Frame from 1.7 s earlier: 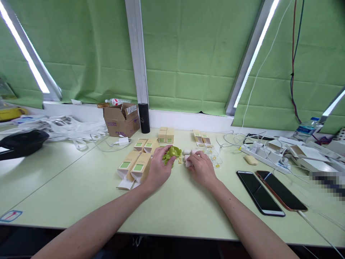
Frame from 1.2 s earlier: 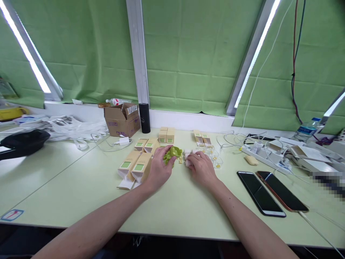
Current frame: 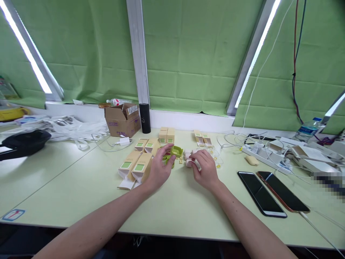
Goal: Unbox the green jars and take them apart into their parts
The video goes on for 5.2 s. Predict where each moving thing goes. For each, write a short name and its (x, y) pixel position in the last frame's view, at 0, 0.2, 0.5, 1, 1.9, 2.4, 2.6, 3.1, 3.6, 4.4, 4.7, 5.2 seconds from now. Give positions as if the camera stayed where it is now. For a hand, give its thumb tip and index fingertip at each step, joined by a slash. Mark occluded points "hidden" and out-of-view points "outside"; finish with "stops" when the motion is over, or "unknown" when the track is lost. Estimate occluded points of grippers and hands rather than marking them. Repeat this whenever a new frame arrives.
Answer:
green square jar lid: (177, 151) (179, 153) (180, 154) (182, 159) (187, 161) (184, 162) (184, 163) (186, 162) (185, 162) stops
left hand: (175, 155)/(173, 146) (177, 158)/(175, 148) (179, 159)/(175, 152) (179, 156)/(179, 166) (181, 162)/(182, 159) (179, 162)/(179, 164) (179, 163)/(179, 165) (180, 163)/(182, 164) (184, 163)/(184, 153) (181, 169)/(183, 160) stops
right hand: (193, 162)/(190, 161) (191, 165)/(187, 159) (189, 168)/(187, 156) (184, 170)/(185, 153) (187, 167)/(185, 155) (185, 169)/(183, 157) (185, 169)/(183, 157) (185, 168)/(183, 156) (186, 168)/(184, 151) (188, 164)/(182, 164) (188, 164)/(183, 165) (188, 163)/(184, 166)

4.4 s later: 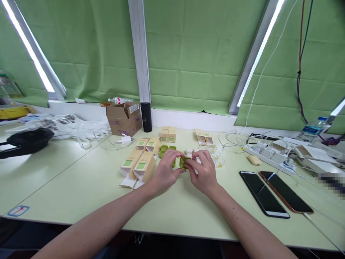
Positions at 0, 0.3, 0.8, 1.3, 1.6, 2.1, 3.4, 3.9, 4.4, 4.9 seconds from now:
green square jar lid: (184, 163) (184, 164) (184, 163) (184, 161) (183, 160) (172, 146) (165, 145) (166, 135) (161, 161) (162, 162)
small yellow ring handle: hidden hidden hidden (185, 162) (184, 161) (187, 160) (177, 161) stops
left hand: (182, 168)/(184, 159) (183, 168)/(186, 159) (183, 166)/(185, 158) (184, 165)/(184, 157) (181, 163)/(182, 156) (173, 151)/(169, 143) (163, 143)/(164, 149) (163, 140)/(164, 143) (153, 162)/(154, 171) (160, 164)/(157, 172)
right hand: (189, 163)/(184, 163) (190, 163)/(185, 164) (190, 162)/(185, 165) (191, 164)/(185, 166) (189, 165)/(185, 167) (192, 159)/(188, 161) (186, 164)/(184, 167) (180, 178)/(175, 177) stops

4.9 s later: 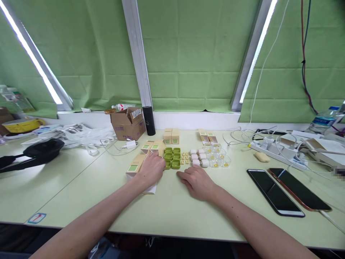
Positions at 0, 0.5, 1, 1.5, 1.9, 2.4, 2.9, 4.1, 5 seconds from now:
small tan carton with green label: (175, 138) (175, 138) (175, 138) (175, 138) (175, 138) (178, 139) (187, 141) (191, 164) (188, 160)
left hand: (166, 166)/(162, 174) (165, 167)/(163, 172) (164, 166)/(162, 172) (165, 139)/(167, 135) (171, 140)/(174, 133) (176, 141)/(177, 135) (183, 135)/(179, 131) (196, 171)/(190, 156) (184, 168)/(184, 153)
right hand: (185, 180)/(183, 180) (182, 181)/(180, 177) (183, 181)/(182, 180) (185, 181)/(182, 183) (185, 181)/(181, 181) (185, 181)/(181, 182) (198, 160)/(201, 145) (191, 169)/(192, 154) (197, 165)/(198, 152)

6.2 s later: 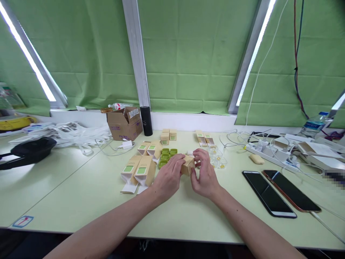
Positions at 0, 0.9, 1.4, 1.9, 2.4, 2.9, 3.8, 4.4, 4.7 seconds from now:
small tan carton with green label: (187, 164) (187, 164) (185, 164) (186, 162) (183, 160) (183, 162) (174, 149) (173, 149) (177, 153)
clear jar with green lid and yellow ring: hidden hidden hidden (185, 161) (183, 159) (187, 162) (194, 165) (186, 181) (186, 182)
left hand: (179, 170)/(187, 164) (180, 171)/(189, 163) (179, 172)/(183, 157) (180, 171)/(187, 155) (178, 169)/(182, 151) (178, 167)/(188, 153) (175, 157)/(167, 140) (166, 150)/(172, 146) (171, 152)/(179, 152)
right hand: (193, 171)/(193, 155) (192, 174)/(191, 155) (201, 158)/(207, 147) (208, 158)/(200, 153) (197, 162)/(193, 160) (192, 160)/(192, 164) (197, 156)/(199, 159) (188, 176)/(186, 176) (188, 163)/(186, 159)

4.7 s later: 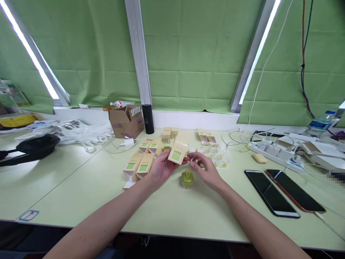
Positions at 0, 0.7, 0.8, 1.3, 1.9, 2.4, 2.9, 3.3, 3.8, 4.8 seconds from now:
small tan carton with green label: (178, 151) (194, 147) (193, 148) (190, 150) (189, 151) (190, 150) (192, 149) (190, 150) (192, 151) (194, 149)
left hand: (173, 150)/(181, 150) (183, 160)/(183, 148) (185, 162)/(183, 149) (184, 161)/(182, 153) (184, 163)/(181, 154) (181, 166)/(182, 152) (180, 158)/(183, 151) (183, 161)/(181, 152) (180, 156)/(181, 149) (188, 153)/(183, 155)
right hand: (190, 161)/(187, 157) (195, 155)/(191, 157) (194, 155)/(191, 157) (191, 158)/(189, 156) (189, 160)/(187, 157) (191, 158)/(189, 159) (193, 156)/(191, 160) (191, 157)/(188, 158) (196, 153)/(194, 158) (197, 154)/(196, 156)

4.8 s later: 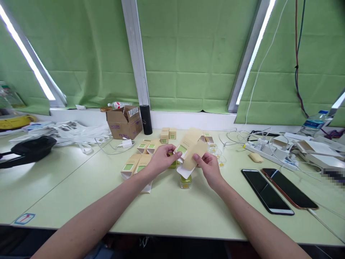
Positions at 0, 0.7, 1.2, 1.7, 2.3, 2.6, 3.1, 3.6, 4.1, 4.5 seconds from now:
small tan carton with green label: (190, 150) (180, 127) (186, 136) (192, 138) (194, 136) stops
clear jar with green lid and yellow ring: (185, 181) (185, 181) (185, 181) (185, 181) (185, 181) (185, 181) (184, 159) (185, 159) (192, 155) (185, 158)
left hand: (185, 153)/(180, 156) (175, 133)/(172, 136) (188, 132)/(185, 136) (191, 135)/(188, 134) (192, 131)/(189, 131) (189, 165)/(191, 153) (186, 159)/(185, 162) (183, 159)/(181, 159) (179, 155)/(181, 158) (182, 159)/(179, 158)
right hand: (194, 154)/(193, 156) (192, 158)/(192, 157) (192, 159)/(191, 159) (192, 159)/(191, 159) (196, 156)/(195, 156) (203, 150)/(202, 152) (198, 155)/(197, 152) (183, 166)/(188, 155) (198, 152)/(193, 155) (185, 168)/(188, 155)

